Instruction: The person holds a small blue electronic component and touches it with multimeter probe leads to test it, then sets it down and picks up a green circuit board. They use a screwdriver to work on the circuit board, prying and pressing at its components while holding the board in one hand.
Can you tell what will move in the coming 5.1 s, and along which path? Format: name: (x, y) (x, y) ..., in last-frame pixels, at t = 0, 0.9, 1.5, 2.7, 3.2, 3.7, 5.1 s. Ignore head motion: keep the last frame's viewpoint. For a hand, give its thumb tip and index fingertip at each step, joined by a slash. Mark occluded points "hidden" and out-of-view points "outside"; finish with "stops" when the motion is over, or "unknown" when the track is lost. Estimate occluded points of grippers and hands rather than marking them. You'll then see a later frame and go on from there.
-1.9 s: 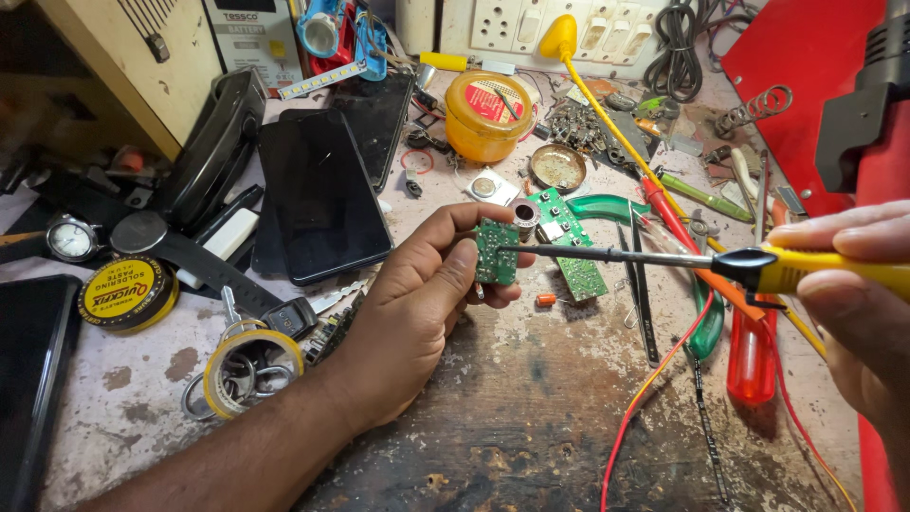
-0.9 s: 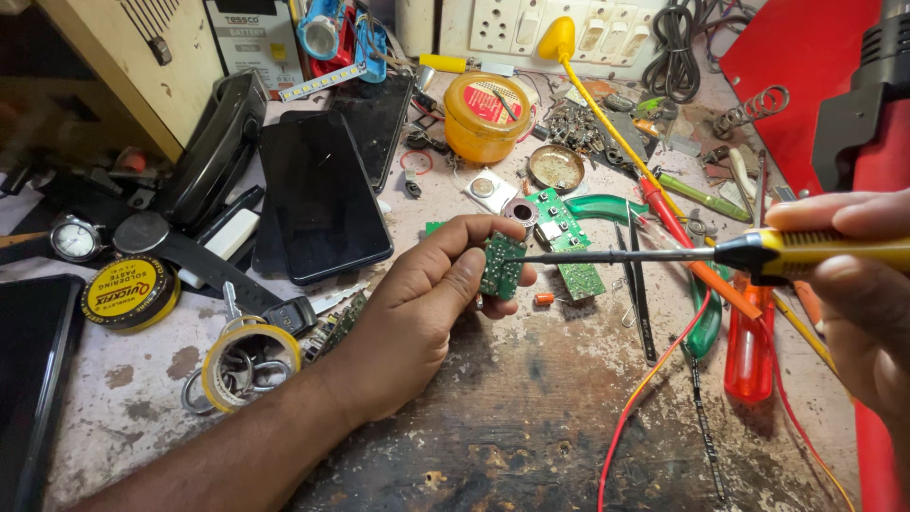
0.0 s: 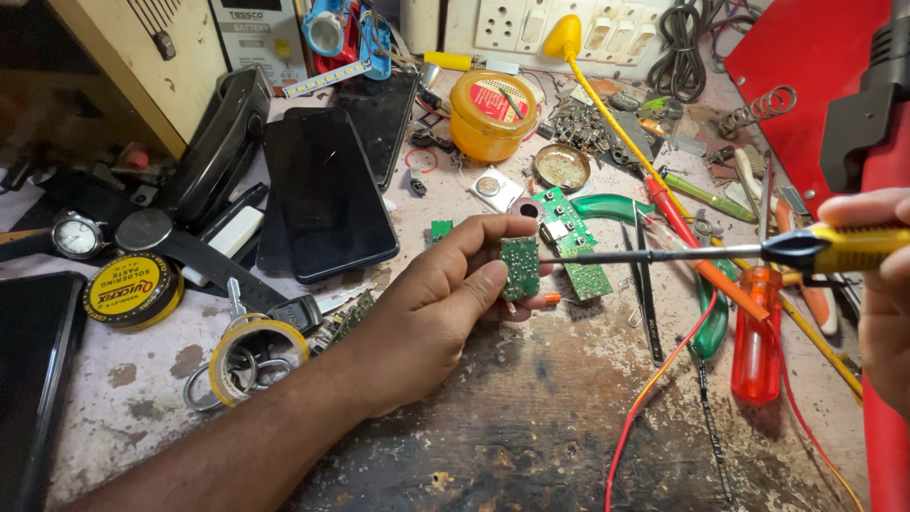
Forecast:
small green circuit board: (520, 267) (526, 268) (525, 266) (517, 253) (506, 246) (503, 244) (501, 265)
yellow-handled soldering iron: (789, 250) (774, 256) (779, 254) (766, 267) (743, 271) (742, 268) (760, 276)
left hand: (501, 264)/(535, 234) (509, 273)/(542, 228) (508, 272)/(536, 229) (504, 263)/(523, 218) (494, 256)/(506, 211) (495, 258)/(504, 212) (476, 240)/(524, 235)
right hand: (892, 253)/(885, 253) (904, 263)/(873, 285) (890, 268)/(867, 285) (853, 290)/(873, 258) (831, 297)/(856, 273) (834, 292)/(858, 262) (823, 307)/(873, 281)

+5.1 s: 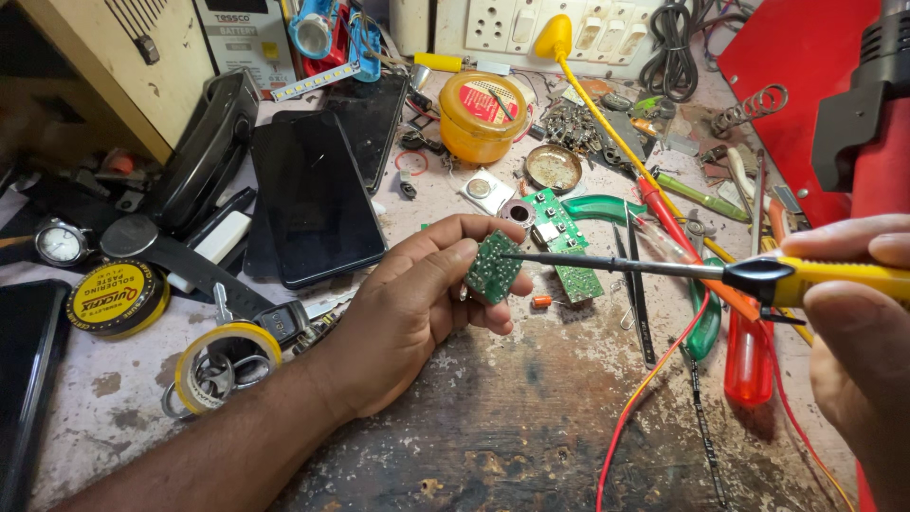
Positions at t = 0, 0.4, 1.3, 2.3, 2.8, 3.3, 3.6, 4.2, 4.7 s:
small green circuit board: (493, 267) (496, 266) (497, 274) (510, 277) (504, 251) (512, 269) (524, 274) (526, 276) (521, 266)
yellow-handled soldering iron: (754, 276) (748, 275) (741, 241) (764, 249) (807, 250) (860, 264) (801, 289) (791, 280) (810, 282)
left hand: (468, 242)/(517, 236) (464, 231)/(520, 238) (472, 236)/(524, 253) (488, 246)/(535, 253) (490, 237)/(520, 219) (501, 288)/(511, 227) (507, 305)/(528, 243) (512, 307)/(525, 245) (515, 295)/(520, 238)
right hand: (817, 306)/(867, 280) (831, 299)/(867, 272) (834, 240)/(835, 210) (875, 249)/(860, 237) (868, 248)/(843, 236) outside/(877, 273) (869, 299)/(844, 290) (888, 282)/(856, 279) (885, 292)/(860, 289)

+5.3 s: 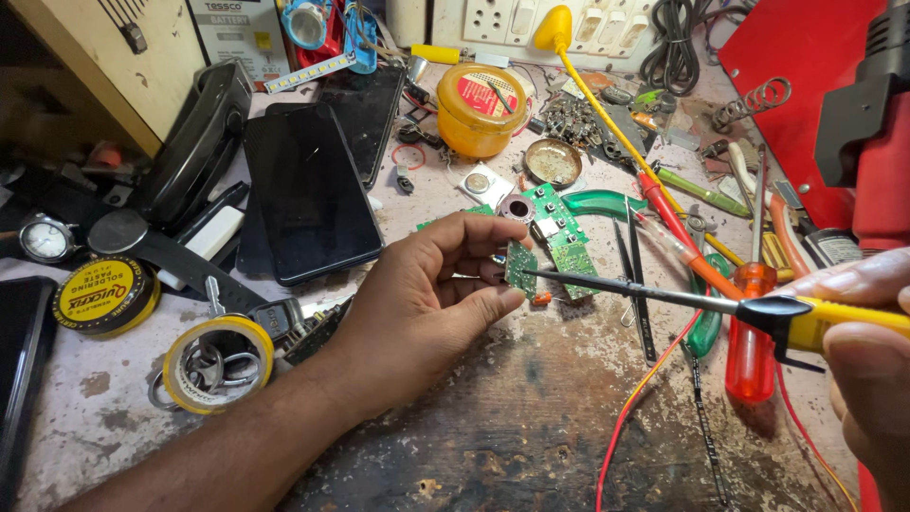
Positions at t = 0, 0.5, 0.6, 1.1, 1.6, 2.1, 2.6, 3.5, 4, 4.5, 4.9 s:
small green circuit board: (522, 269) (516, 266) (516, 266) (517, 267) (506, 258) (511, 252) (514, 255) (505, 249) (510, 247) (499, 245) (502, 247)
yellow-handled soldering iron: (769, 314) (747, 320) (750, 324) (749, 326) (691, 361) (771, 313) (766, 298) (754, 270) (813, 259) (765, 338) (739, 348)
left hand: (516, 302)/(526, 241) (512, 299)/(517, 242) (514, 297)/(518, 242) (511, 298)/(519, 242) (508, 285)/(508, 235) (503, 288)/(511, 230) (509, 291)/(512, 230) (501, 281)/(501, 221) (499, 266)/(516, 206) (483, 243)/(518, 199) (492, 259)/(504, 210)
right hand: (847, 340)/(892, 310) (831, 353)/(875, 328) (833, 351)/(880, 328) (818, 356)/(875, 331) (717, 392)/(813, 377) (840, 344)/(864, 331) (865, 309)/(878, 300) (873, 318)/(865, 284) (869, 325)/(851, 276) (831, 354)/(792, 309) (821, 343)/(772, 370)

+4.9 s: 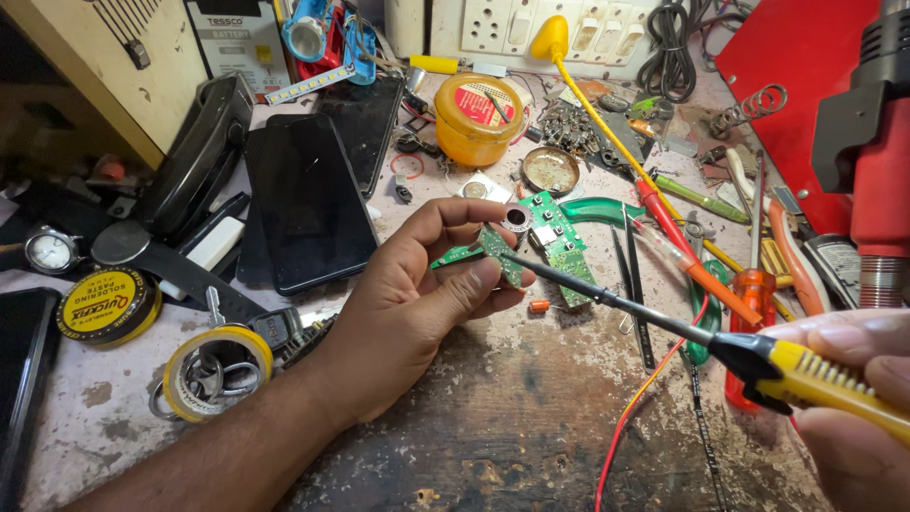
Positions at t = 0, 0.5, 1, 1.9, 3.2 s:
yellow-handled soldering iron: (742, 354) (749, 355) (706, 363) (699, 363) (684, 388)
left hand: (490, 267)/(502, 218) (477, 245)/(495, 216) (484, 250)/(492, 216) (488, 256)/(493, 216) (474, 238)/(503, 206)
right hand: (825, 349)/(776, 376) (813, 358)/(771, 381) (755, 409)/(833, 376) (759, 394)/(794, 365) (776, 431)/(772, 381)

